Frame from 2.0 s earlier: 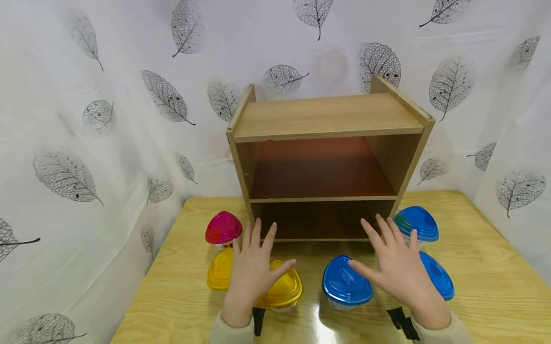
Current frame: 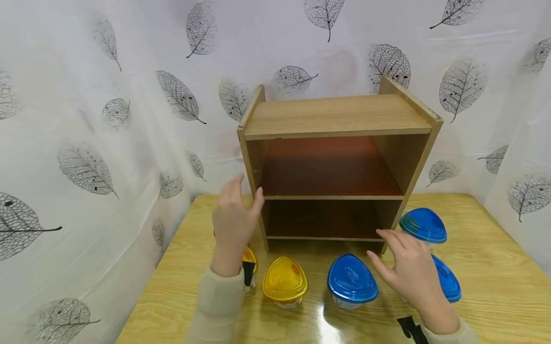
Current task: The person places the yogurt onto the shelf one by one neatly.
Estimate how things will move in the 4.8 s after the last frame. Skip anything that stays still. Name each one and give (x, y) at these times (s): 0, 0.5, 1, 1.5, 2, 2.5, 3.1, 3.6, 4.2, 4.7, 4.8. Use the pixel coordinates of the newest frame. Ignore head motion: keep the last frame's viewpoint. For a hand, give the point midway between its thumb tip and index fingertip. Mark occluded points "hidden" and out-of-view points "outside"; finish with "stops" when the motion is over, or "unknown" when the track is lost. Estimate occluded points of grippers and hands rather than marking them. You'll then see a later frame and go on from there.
right hand: (373, 243) (372, 245) (371, 247) (372, 247) (385, 243) (413, 233) (428, 227) (428, 224) (426, 221) stops

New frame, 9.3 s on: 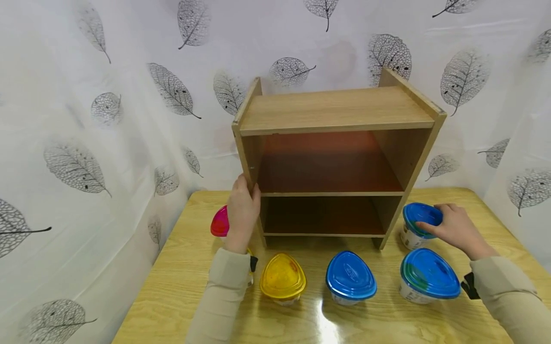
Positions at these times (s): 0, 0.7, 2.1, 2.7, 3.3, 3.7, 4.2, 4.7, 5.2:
right hand: (426, 216) (430, 214) (431, 217) (431, 215) (433, 216) (433, 216) (439, 213) stops

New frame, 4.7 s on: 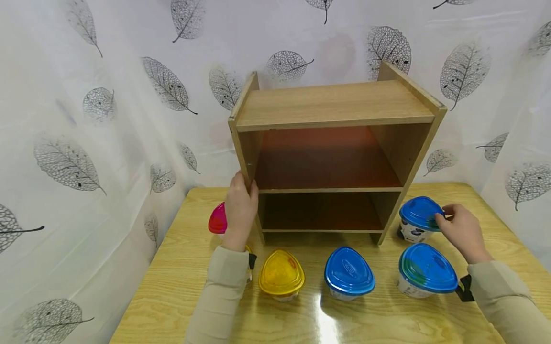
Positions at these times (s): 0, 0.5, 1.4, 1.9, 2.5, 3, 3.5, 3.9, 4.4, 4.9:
right hand: (441, 213) (440, 211) (427, 211) (427, 210) (427, 212) (426, 212) (427, 211) (427, 211) stops

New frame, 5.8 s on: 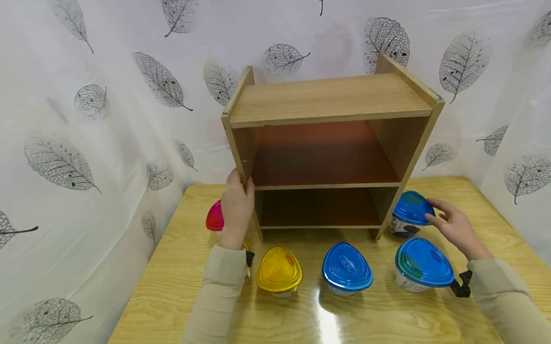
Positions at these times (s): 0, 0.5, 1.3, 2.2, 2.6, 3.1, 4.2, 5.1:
yogurt cup with blue lid: (412, 213) (412, 213) (411, 213) (413, 213) (417, 212) (422, 211) (426, 209) (429, 208)
right hand: (429, 206) (431, 214) (414, 218) (413, 218) (416, 217) (421, 215) (426, 214) (428, 213)

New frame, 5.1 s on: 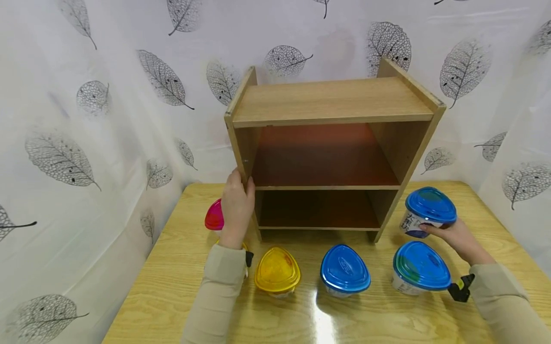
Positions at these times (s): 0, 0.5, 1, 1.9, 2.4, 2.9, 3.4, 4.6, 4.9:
yogurt cup with blue lid: (428, 211) (431, 210) (433, 209) (440, 204) (444, 199) (448, 192) (454, 184) (477, 161) (480, 158)
right hand: (427, 216) (428, 214) (431, 213) (435, 208) (440, 201) (442, 196) (448, 188) (469, 161) (472, 157)

